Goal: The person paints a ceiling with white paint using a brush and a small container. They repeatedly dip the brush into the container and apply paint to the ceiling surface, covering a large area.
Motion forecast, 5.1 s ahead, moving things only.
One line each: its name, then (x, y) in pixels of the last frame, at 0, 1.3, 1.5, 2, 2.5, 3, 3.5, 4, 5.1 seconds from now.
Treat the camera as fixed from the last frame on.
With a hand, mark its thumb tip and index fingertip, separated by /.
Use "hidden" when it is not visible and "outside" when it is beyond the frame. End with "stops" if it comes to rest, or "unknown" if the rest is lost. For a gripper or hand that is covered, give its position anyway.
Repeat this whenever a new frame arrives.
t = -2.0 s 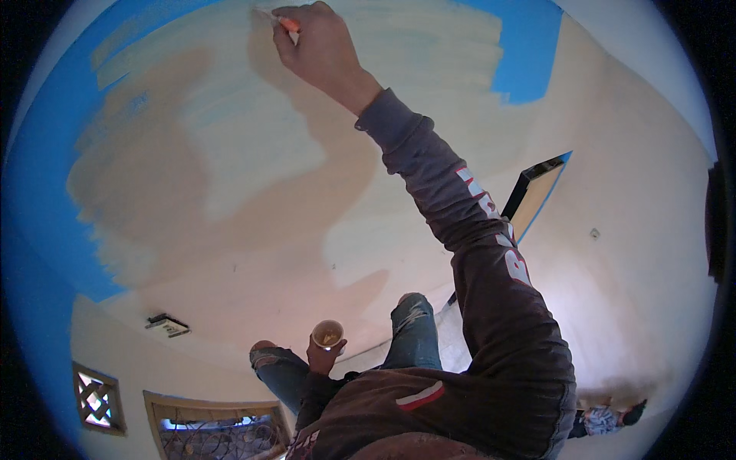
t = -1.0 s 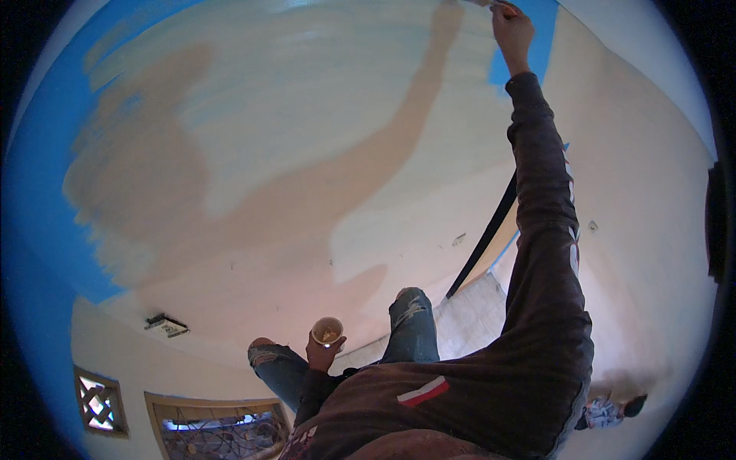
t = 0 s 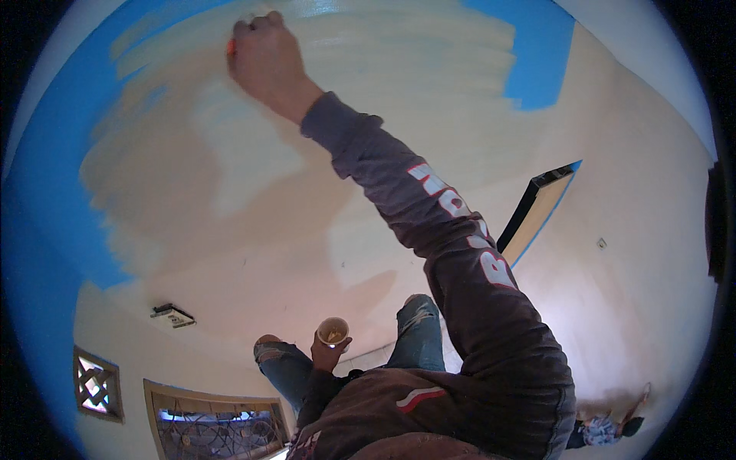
paintbrush with orange-tipped handle: (238, 37) outside (332, 15) (231, 63) (397, 271) (405, 264) (382, 280) (389, 274) (480, 118)
small plastic paint cup: (332, 332) (340, 330) (340, 331) (333, 333) (339, 334) (359, 289) (374, 295) (373, 294) (345, 301)
left hand: (350, 339)/(327, 327) (357, 338)/(334, 323) (358, 338)/(335, 324) (350, 341)/(327, 329) (354, 343)/(334, 325) (376, 309)/(353, 273) (392, 316)/(370, 276) (390, 314)/(368, 276) (362, 315)/(340, 293)
right hand: (233, 52)/(242, 37) outside (328, 9)/outside (234, 67)/(230, 61) (416, 266)/(404, 267) (419, 251)/(411, 256) (381, 281)/(381, 277) (391, 266)/(390, 266) (490, 125)/(485, 119)

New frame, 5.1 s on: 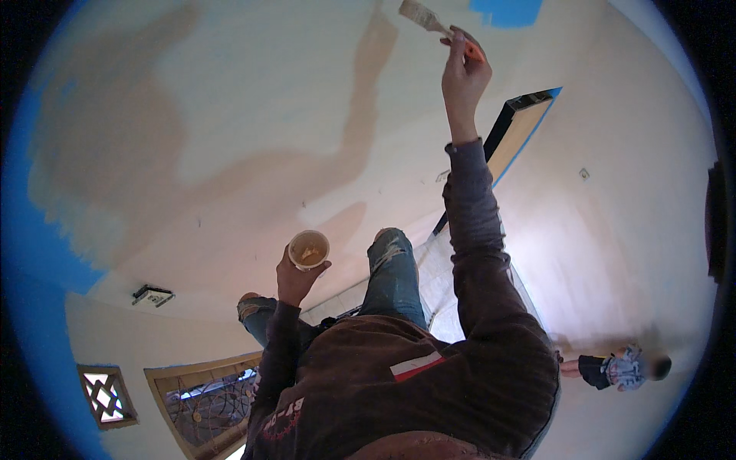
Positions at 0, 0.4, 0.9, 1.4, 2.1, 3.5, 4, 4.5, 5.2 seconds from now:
paintbrush with orange-tipped handle: (443, 30) (402, 13) (425, 12) (284, 52) (321, 23) (322, 231) (322, 238) (346, 204) (366, 204)
small plastic paint cup: (308, 250) (297, 264) (286, 271) (286, 269) (278, 274) (300, 254) (324, 247) (322, 238) (321, 230)
left hand: (328, 263)/(302, 242) (314, 271)/(291, 258) (304, 277)/(282, 266) (303, 276)/(281, 263) (297, 278)/(274, 267) (323, 267)/(294, 238) (347, 266)/(318, 226) (344, 256)/(315, 221) (343, 245)/(315, 217)
right hand: (456, 38)/(450, 32) (386, 23)/(393, 11) (412, 21)/(420, 12) (293, 70)/(294, 47) (310, 40)/(318, 21) (329, 205)/(325, 210) (324, 241)/(325, 230) (357, 184)/(356, 186) (387, 187)/(379, 194)

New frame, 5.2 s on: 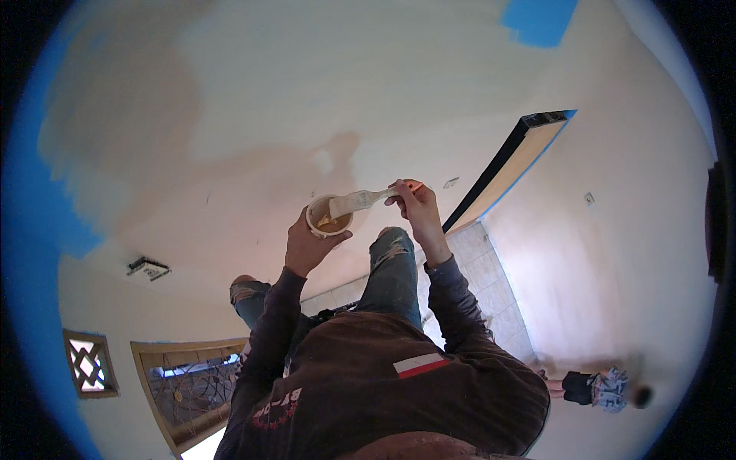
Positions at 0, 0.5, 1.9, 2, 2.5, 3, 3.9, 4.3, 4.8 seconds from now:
paintbrush with orange-tipped handle: (377, 195) (377, 197) outside outside outside outside (264, 22) outside outside
small plastic paint cup: (329, 216) (327, 214) (288, 244) (286, 244) (284, 246) (280, 247) (273, 251) (281, 249) (279, 250)
left hand: (349, 234)/(324, 204) (347, 229)/(323, 202) (305, 252)/(284, 239) stops
right hand: (399, 181)/(390, 188) (400, 184)/(390, 190) outside outside outside (386, 3)/outside (260, 41)/(267, 17) outside outside

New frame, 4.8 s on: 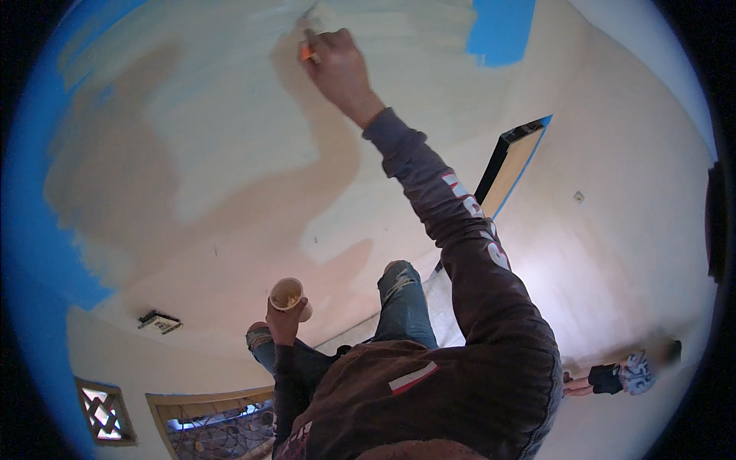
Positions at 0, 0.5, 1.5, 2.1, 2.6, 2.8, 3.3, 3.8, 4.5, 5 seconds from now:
paintbrush with orange-tipped handle: (308, 34) (224, 103) (275, 52) (155, 142) (437, 57) (440, 52) (267, 88) (131, 177) (255, 100) (226, 90)
small plastic paint cup: (287, 296) (284, 296) (277, 302) (270, 305) (296, 308) (313, 307) (318, 315) stops
left hand: (304, 299)/(284, 290) (302, 301)/(281, 292) (294, 307)/(272, 300) (288, 309)/(264, 302) (315, 315)/(289, 302) (331, 316)/(306, 302) (337, 322)/(311, 309) (338, 323)/(309, 308) (337, 322)/(310, 309) (341, 321)/(315, 305)
right hand: (305, 55)/(308, 35) (230, 123)/(223, 100) (268, 72)/(274, 50) (158, 162)/(156, 142) (428, 61)/(434, 52) (429, 56)/(438, 48) (261, 104)/(264, 86) (132, 194)/(125, 175) (252, 105)/(258, 94) (218, 106)/(217, 89)

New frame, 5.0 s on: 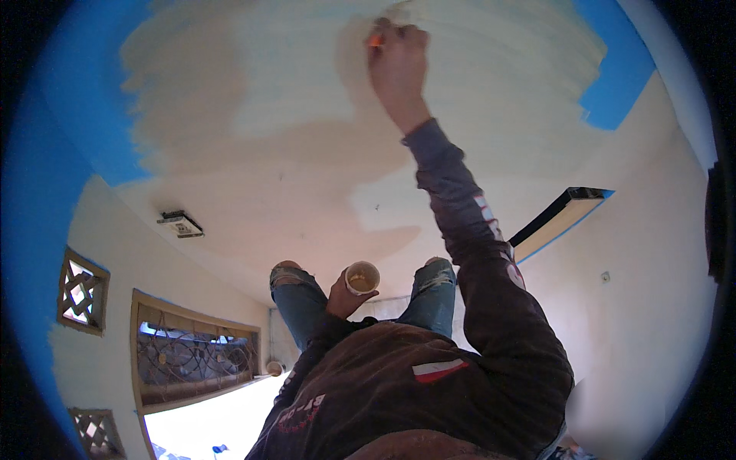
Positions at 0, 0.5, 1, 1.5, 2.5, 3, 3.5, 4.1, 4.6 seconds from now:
paintbrush with orange-tipped handle: (385, 31) (214, 58) (438, 65) (321, 61) (324, 32) (214, 58) (402, 44) (229, 72) (249, 63)
right hand: (370, 40)/(377, 25) (203, 78)/(208, 64) (415, 70)/(424, 60) (307, 77)/(312, 62) (309, 48)/(325, 28) (213, 78)/(213, 58) (383, 55)/(393, 40) (218, 88)/(221, 70) (253, 69)/(246, 64)

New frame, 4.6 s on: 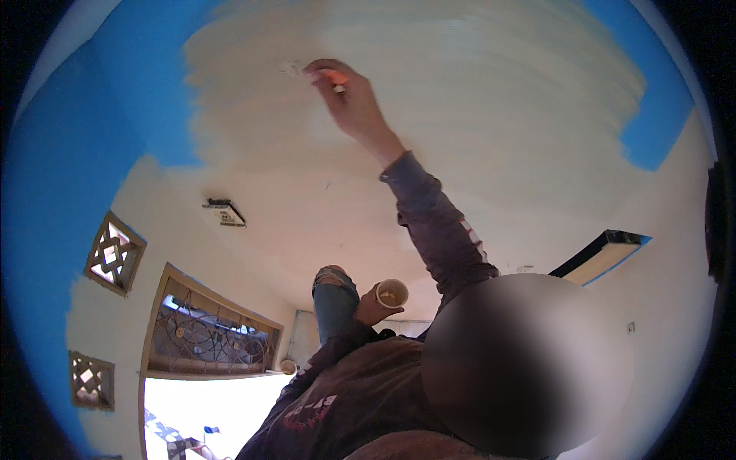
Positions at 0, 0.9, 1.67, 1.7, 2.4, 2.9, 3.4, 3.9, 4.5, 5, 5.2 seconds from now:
paintbrush with orange-tipped handle: (313, 74) (439, 284) (439, 288) (439, 287) (431, 309) (436, 305) (437, 305) (561, 235) (623, 168) (558, 153) (482, 143)
small plastic paint cup: (391, 294) (387, 296) (385, 299) (386, 297) (384, 298) (382, 296) stops
left hand: (402, 310)/(389, 284) (399, 311)/(385, 288) (396, 314)/(382, 288) (396, 313)/(383, 288) (395, 313)/(381, 287) (393, 312)/(379, 287) stops
right hand: (316, 79)/(309, 74) (452, 287)/(444, 286) (451, 291)/(444, 291) (451, 291)/(444, 291) (434, 325)/(436, 311) (437, 320)/(439, 308) (435, 318)/(438, 306) (556, 244)/(558, 240) (619, 167)/(621, 165) (550, 158)/(559, 152) (473, 152)/(483, 141)

